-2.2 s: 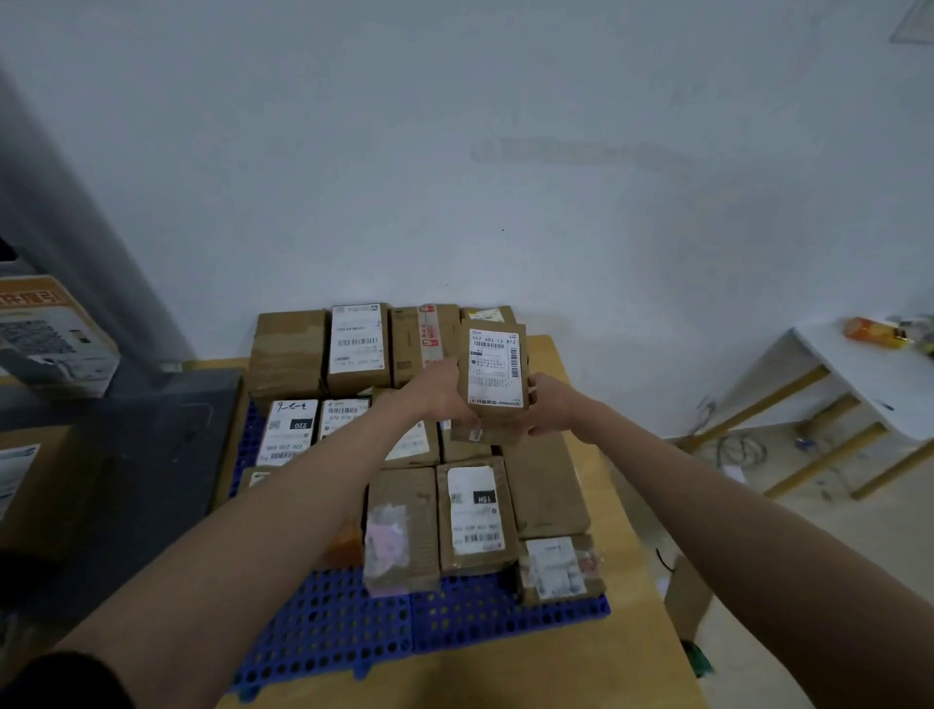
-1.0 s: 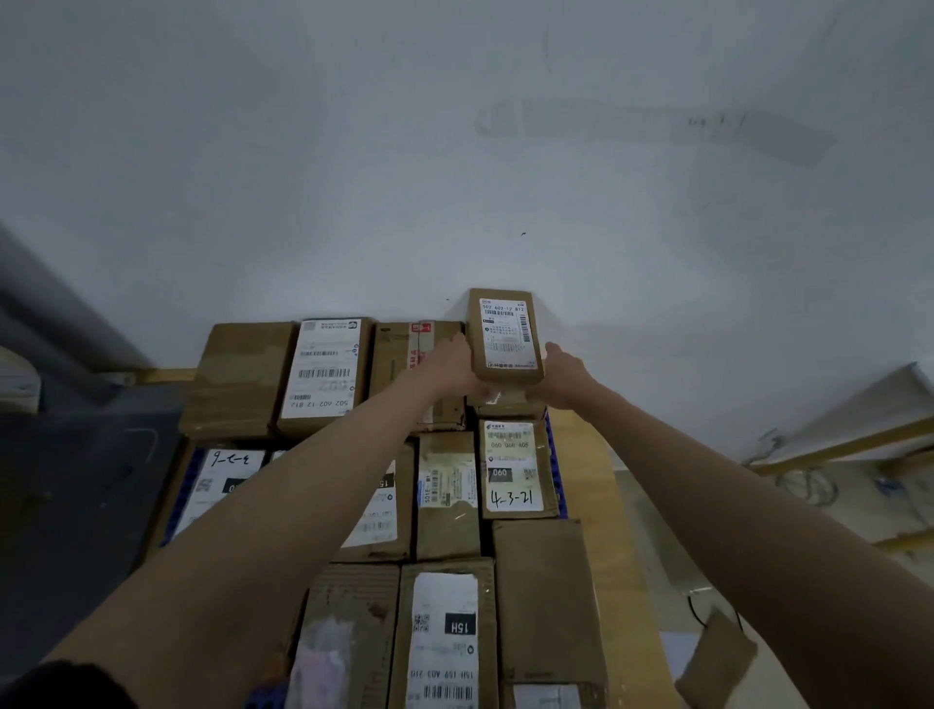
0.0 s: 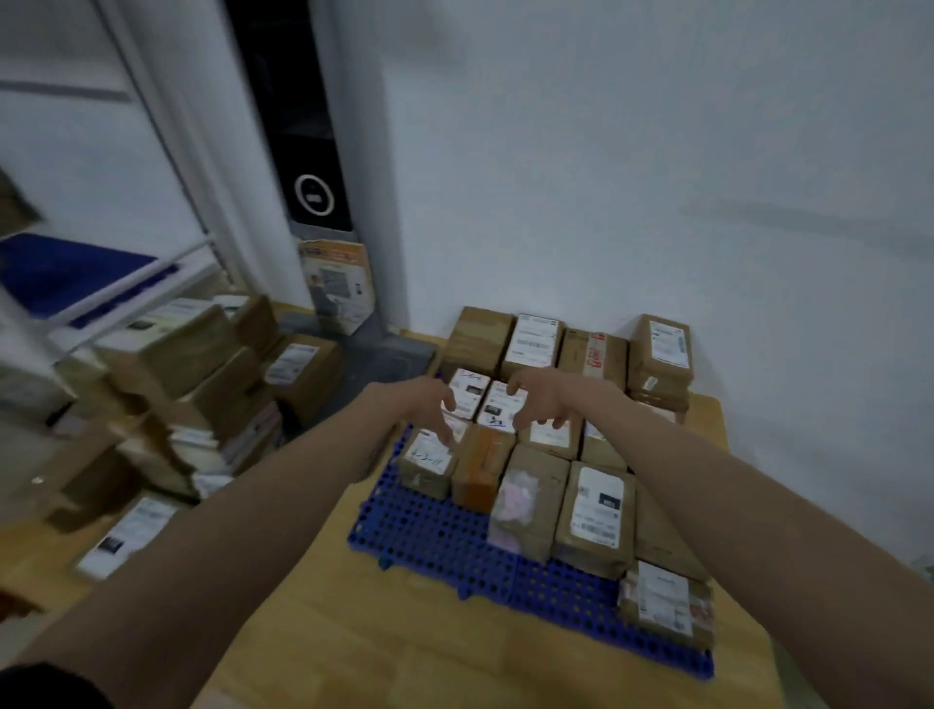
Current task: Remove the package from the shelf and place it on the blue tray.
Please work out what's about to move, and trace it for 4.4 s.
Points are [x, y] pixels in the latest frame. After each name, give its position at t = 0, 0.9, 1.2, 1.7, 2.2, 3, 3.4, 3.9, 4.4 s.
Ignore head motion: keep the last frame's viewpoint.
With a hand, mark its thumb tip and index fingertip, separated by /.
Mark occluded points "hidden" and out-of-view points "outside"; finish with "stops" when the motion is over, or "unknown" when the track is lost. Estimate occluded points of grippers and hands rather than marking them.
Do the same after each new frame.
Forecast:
brown box with yellowish 032 label: [168, 346] [168, 346] [162, 344] [181, 338] [233, 302] [512, 425] [636, 439] [670, 411] [662, 411]
left hand: [457, 439]/[453, 404] [79, 461]/[75, 439] [91, 396]/[87, 336] [134, 373]/[152, 338] [189, 342]/[191, 292] [466, 460]/[490, 407] [609, 471]/[606, 425] [655, 429]/[660, 419] [649, 426]/[641, 407]
right hand: [512, 423]/[508, 388] [151, 427]/[171, 410] [130, 393]/[184, 352] [123, 370]/[160, 339] [195, 340]/[224, 315] [491, 467]/[509, 444] [644, 465]/[655, 449] [687, 437]/[696, 413] [682, 435]/[688, 412]

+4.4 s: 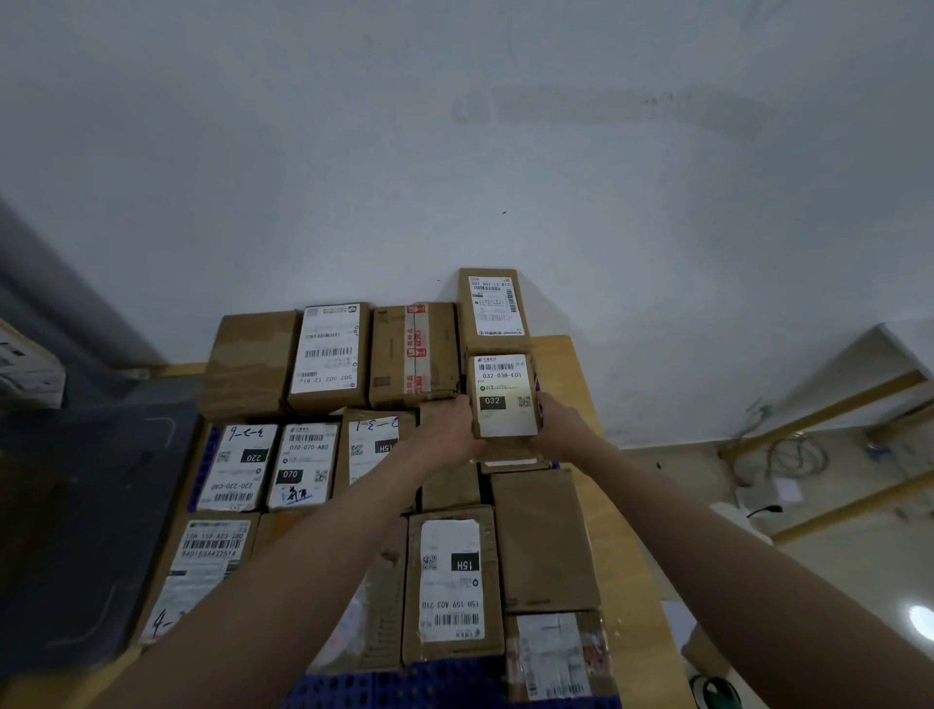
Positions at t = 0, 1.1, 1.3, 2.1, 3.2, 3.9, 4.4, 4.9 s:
brown box marked 2-2-3: outside outside outside outside outside outside [47, 595] [324, 501]
white box marked 4-3-2: outside outside outside outside outside outside outside [190, 535]
left hand: [491, 441]/[478, 412] [211, 594]/[202, 536] [53, 694]/outside outside outside outside outside [210, 571]/[168, 495]
right hand: [531, 439]/[534, 398] [307, 588]/[298, 498] [171, 663]/[173, 566] outside outside outside outside/[113, 582] [249, 586]/[380, 494]

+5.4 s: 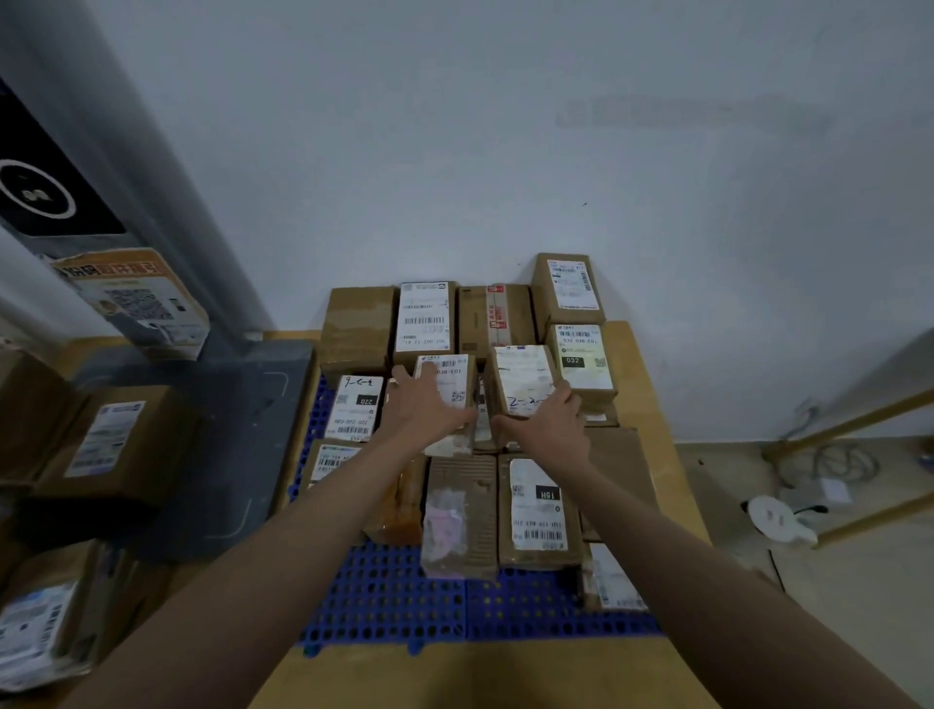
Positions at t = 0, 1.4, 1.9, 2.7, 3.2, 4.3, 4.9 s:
white box marked 4-3-2: [445, 399] [460, 381] stops
brown and white box marked 2-3-3: [51, 614] [51, 614] [51, 614] [51, 614] [58, 616] [175, 574] [215, 587]
small brown box with barcode label: [79, 672] [79, 672] [79, 672] [79, 672] hidden [83, 616] [142, 591]
left hand: [480, 412]/[436, 371] [460, 414]/[439, 348] [293, 544]/[287, 483] outside outside [47, 675]/[51, 626] [113, 657]/[61, 609]
right hand: [492, 418]/[561, 385] [504, 409]/[546, 359] [404, 499]/[396, 439] [114, 662]/[145, 573] outside/[49, 631] [46, 666]/[167, 582] [98, 662]/[219, 583]

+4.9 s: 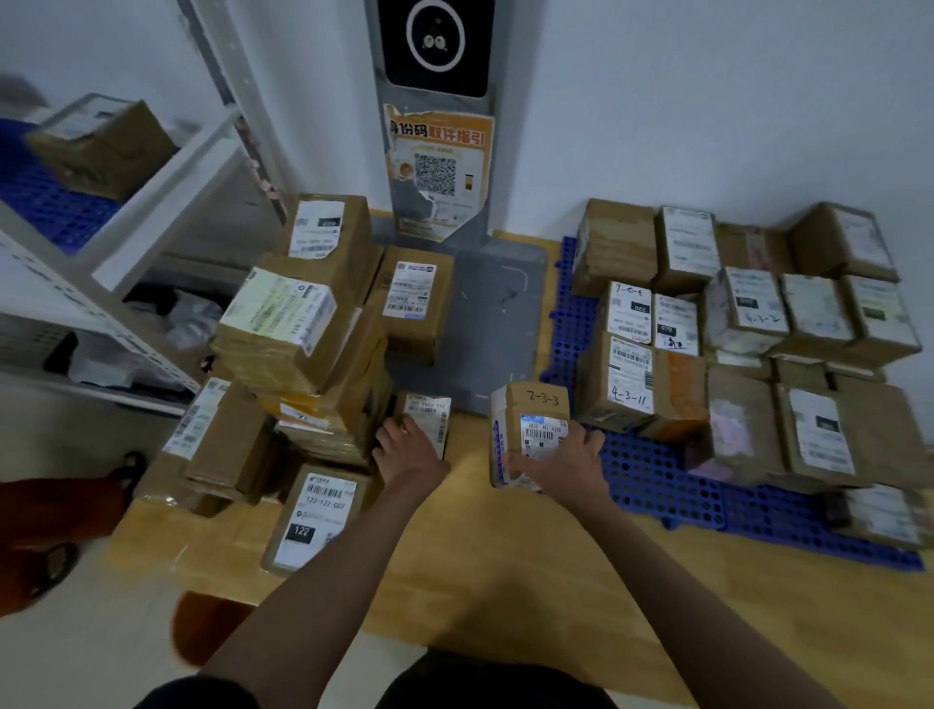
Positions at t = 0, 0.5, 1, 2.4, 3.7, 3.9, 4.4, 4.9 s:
brown and white box marked 2-3-3: [530, 433] [530, 429] [571, 393] [684, 297] [688, 306] stops
small brown box with barcode label: [422, 427] [428, 426] [485, 383] [623, 265] [645, 281] stops
left hand: [452, 466]/[405, 419] [459, 472]/[407, 414] [528, 435]/[463, 356] [666, 301]/[606, 247] [679, 310]/[631, 256] [683, 319]/[637, 262] [661, 316]/[643, 266] [672, 304]/[645, 270]
right hand: [500, 459]/[565, 426] [505, 454]/[566, 420] [551, 412]/[623, 377] [670, 289]/[731, 265] [677, 317]/[728, 287] [684, 333]/[729, 291] [704, 321]/[738, 289] [731, 331]/[741, 296]

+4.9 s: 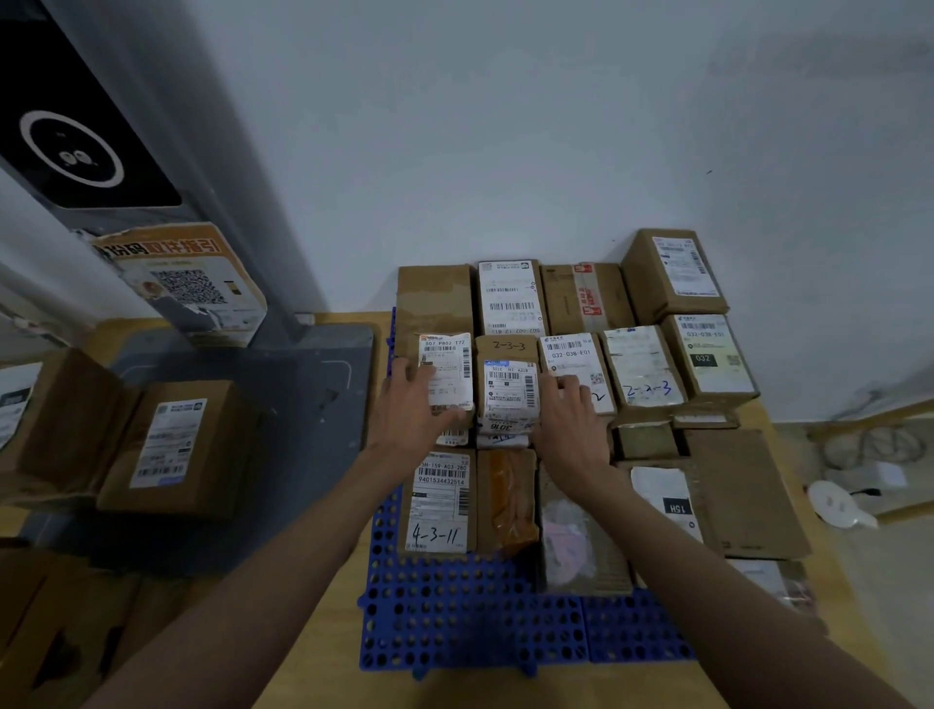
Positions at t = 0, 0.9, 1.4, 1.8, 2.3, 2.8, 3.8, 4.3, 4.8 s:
brown box with pale green label: outside outside outside outside outside outside [2, 483] [111, 540] [130, 608]
brown box with orange tape: [1, 643] [1, 643] [1, 643] [1, 643] [1, 643] [1, 643] [1, 643] [7, 589] [29, 606]
left hand: [463, 409]/[432, 368] [346, 501]/[307, 452] [164, 673]/[159, 597] outside outside outside outside outside outside
right hand: [542, 424]/[545, 378] [454, 485]/[467, 452] [277, 634]/[286, 569] outside/[102, 633] outside outside outside outside/[121, 555] outside/[121, 660]

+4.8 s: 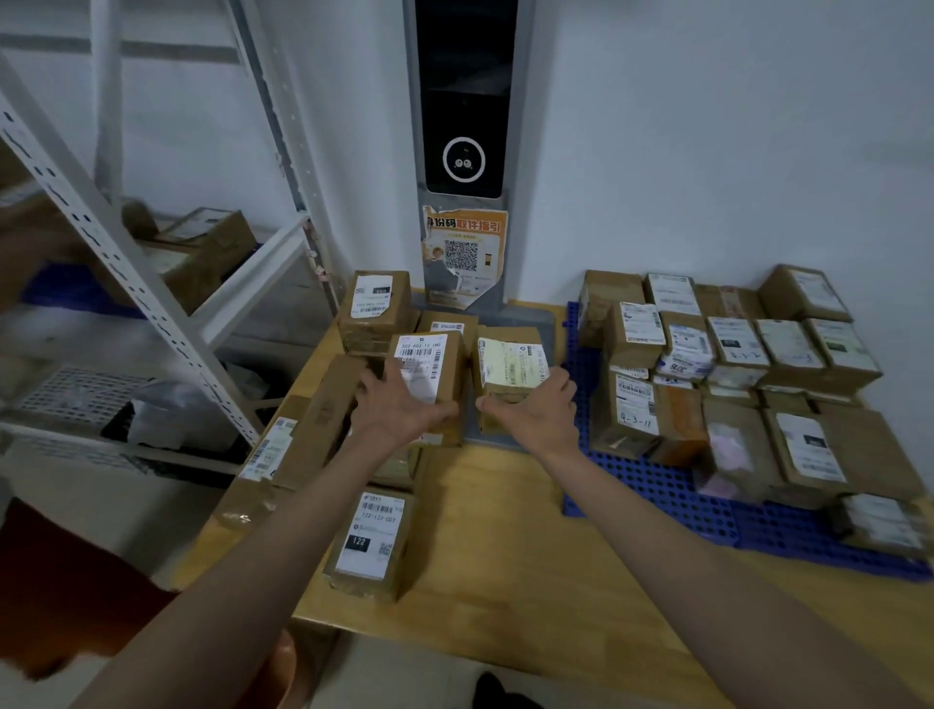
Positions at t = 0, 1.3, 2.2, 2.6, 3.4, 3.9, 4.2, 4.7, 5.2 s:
brown box with pale green label: [511, 376] [754, 526] [735, 527] [744, 535] [746, 530] [743, 531] [746, 529] [798, 513] [827, 425]
brown box with orange tape: [425, 383] [632, 498] [622, 483] [640, 476] [645, 472] [657, 473] [658, 471] [670, 465] [680, 466]
left hand: [459, 409]/[400, 362] [686, 543]/[622, 466] [605, 509]/[631, 442] [632, 494]/[646, 442] [627, 493]/[629, 445] [633, 494]/[637, 449] [642, 495]/[639, 445] [738, 493]/[731, 449] [763, 465]/[757, 414]
right hand: [475, 400]/[541, 376] [762, 556]/[813, 529] [762, 570]/[776, 507] [777, 578]/[782, 511] [783, 564]/[783, 498] [783, 564]/[774, 494] [790, 564]/[777, 494] [855, 551]/[833, 477] [868, 452]/[866, 393]

